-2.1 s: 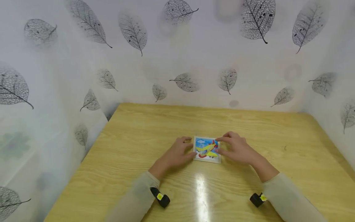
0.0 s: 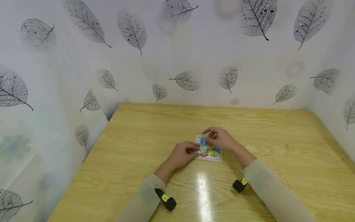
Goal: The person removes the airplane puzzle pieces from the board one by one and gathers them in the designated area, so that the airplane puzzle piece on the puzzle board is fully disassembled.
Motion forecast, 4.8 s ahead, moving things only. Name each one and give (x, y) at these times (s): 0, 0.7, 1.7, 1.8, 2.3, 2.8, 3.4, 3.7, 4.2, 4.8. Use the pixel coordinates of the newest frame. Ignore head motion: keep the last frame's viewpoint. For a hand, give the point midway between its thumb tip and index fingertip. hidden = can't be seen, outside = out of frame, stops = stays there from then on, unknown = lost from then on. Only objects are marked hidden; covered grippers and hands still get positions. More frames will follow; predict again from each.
blue puzzle piece with cloud: (204, 141) (224, 140) (226, 143) (227, 143) hidden hidden hidden hidden hidden hidden
right hand: (204, 138) (225, 139) (229, 138) (228, 137) (211, 138) (204, 139) (205, 139) (206, 138) (208, 138) (215, 139)

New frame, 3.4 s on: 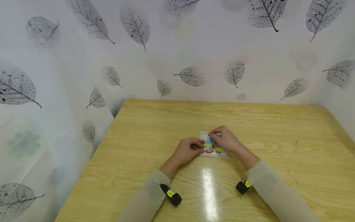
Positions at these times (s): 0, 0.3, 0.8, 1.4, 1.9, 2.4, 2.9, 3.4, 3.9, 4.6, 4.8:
blue sky puzzle piece: (211, 139) (213, 136) (212, 137) (218, 138) (237, 137) (247, 138) stops
right hand: (210, 135) (211, 135) (213, 135) (220, 136) (238, 134) (247, 136) (245, 137) (244, 132) (229, 132) (217, 139) (217, 139)

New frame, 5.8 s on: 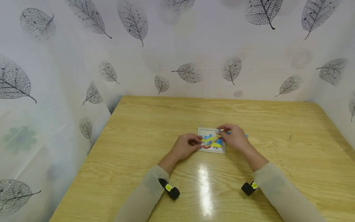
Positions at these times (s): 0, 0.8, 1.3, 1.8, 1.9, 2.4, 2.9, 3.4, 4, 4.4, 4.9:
puzzle piece with red airplane tail: (220, 133) (232, 135) (251, 134) (256, 135) (257, 135) (256, 137) hidden hidden (256, 136) stops
right hand: (218, 131) (234, 132) (252, 132) (255, 134) (257, 133) (256, 133) (249, 132) (234, 135) (215, 136) (207, 136) (206, 137)

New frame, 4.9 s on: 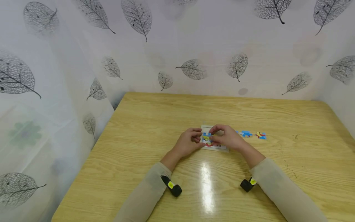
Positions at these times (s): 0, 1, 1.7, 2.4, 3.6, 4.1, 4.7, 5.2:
puzzle piece with yellow wingtip: (207, 137) (214, 138) (232, 139) (232, 142) hidden hidden hidden hidden
puzzle piece with yellow fuselage: (215, 138) (215, 138) (215, 138) (215, 138) (215, 138) (215, 137) (217, 136) (225, 137)
right hand: (210, 136) (218, 137) (234, 137) (234, 140) (215, 133) (213, 135) (217, 134) (224, 136)

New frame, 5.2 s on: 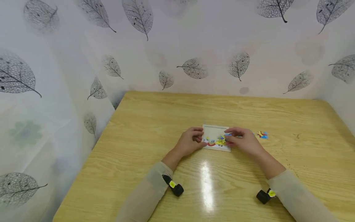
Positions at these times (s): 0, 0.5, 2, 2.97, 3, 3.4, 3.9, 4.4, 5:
puzzle piece with yellow fuselage: (226, 137) (238, 138) (248, 142) (252, 144) stops
right hand: (226, 135) (239, 136) (249, 140) (223, 136) (223, 136) (222, 138) (221, 136) (223, 136) (227, 137)

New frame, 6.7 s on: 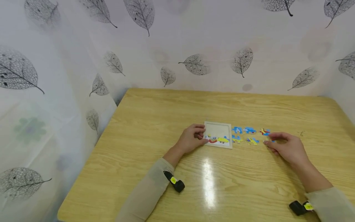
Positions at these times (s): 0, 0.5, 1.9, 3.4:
right hand: (267, 139) (265, 139) (222, 137) (213, 135)

